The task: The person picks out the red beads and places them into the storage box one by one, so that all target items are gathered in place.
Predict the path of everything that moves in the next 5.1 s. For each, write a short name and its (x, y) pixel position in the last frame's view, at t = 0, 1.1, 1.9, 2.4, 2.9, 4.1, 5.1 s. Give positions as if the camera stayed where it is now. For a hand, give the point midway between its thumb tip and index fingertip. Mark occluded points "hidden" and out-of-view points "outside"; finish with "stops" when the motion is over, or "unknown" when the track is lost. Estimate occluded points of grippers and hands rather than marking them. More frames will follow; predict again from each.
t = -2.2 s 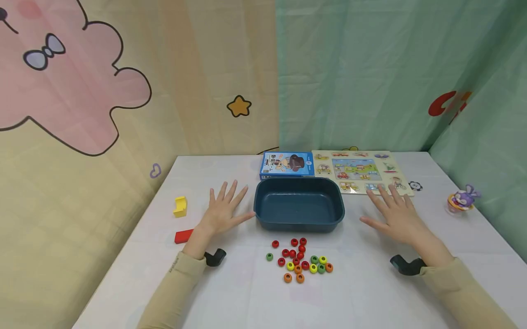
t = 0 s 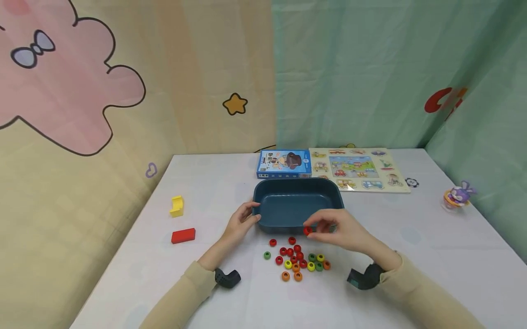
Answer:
red bead: (307, 230) (271, 203) stops
red bead: (297, 249) (297, 249) (297, 249) (297, 249) (297, 247) (274, 188) (278, 203)
right hand: (306, 233) (267, 203) (294, 230) (296, 249) (296, 249) (272, 189) (275, 201)

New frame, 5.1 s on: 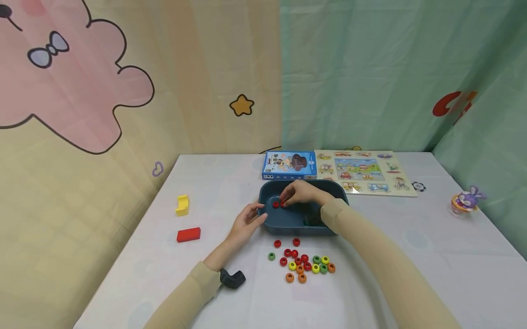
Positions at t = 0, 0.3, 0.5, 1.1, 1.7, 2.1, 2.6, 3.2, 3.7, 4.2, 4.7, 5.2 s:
red bead: (305, 258) (305, 258) (305, 258) (305, 258) (305, 257) (304, 255) (301, 242) (286, 190) (291, 202) stops
right hand: (280, 202) (284, 188) (295, 196) (302, 257) (302, 258) (302, 257) (300, 244) (282, 190) (287, 202) (287, 201) (305, 204) (308, 258)

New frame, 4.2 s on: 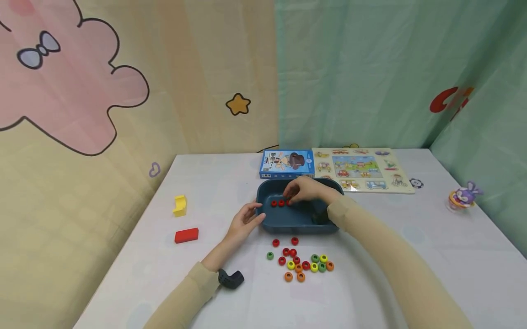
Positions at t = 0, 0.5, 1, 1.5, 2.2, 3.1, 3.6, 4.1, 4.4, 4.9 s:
red bead: (306, 265) (306, 265) (306, 265) (306, 265) (305, 264) (304, 176) (296, 191) (295, 201) stops
right hand: (285, 200) (303, 203) (306, 258) (302, 267) (301, 267) (302, 178) (293, 192) (291, 202) (292, 199) (300, 194)

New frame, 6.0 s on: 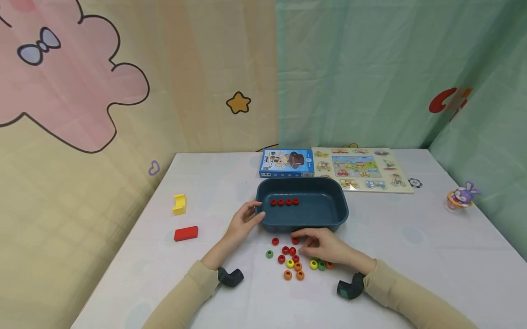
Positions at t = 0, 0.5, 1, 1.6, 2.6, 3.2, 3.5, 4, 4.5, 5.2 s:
red bead: (295, 240) (299, 247) (300, 243) (302, 179) (303, 200) stops
right hand: (294, 246) (296, 249) (298, 244) (300, 180) (300, 200) (307, 180) (308, 210) (292, 253) stops

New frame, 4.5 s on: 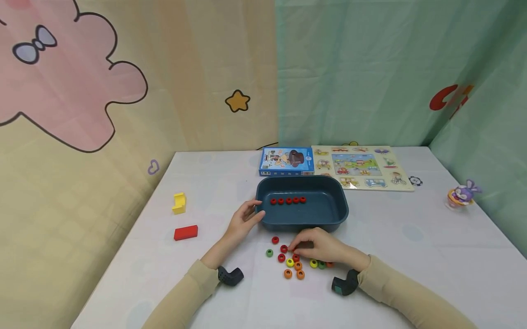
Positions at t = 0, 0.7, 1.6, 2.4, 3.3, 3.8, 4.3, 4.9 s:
red bead: (292, 249) (294, 251) (271, 196) (274, 208) stops
red bead: (296, 258) (296, 258) (296, 258) (296, 258) (296, 258) (296, 261) (297, 258) (282, 187)
right hand: (291, 254) (290, 253) (268, 198) (267, 198) (296, 262) (294, 263) (294, 257) (279, 188)

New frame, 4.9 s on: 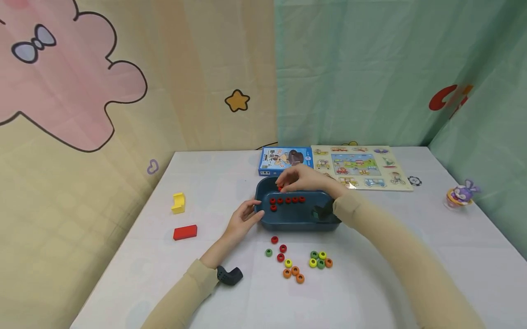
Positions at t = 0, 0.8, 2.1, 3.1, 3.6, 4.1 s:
red bead: (281, 186) (280, 206) stops
red bead: (282, 248) (282, 248) (282, 248) (283, 249) (295, 195) (290, 201)
right hand: (278, 188) (277, 207) (282, 253) (281, 254) (295, 198) (288, 200)

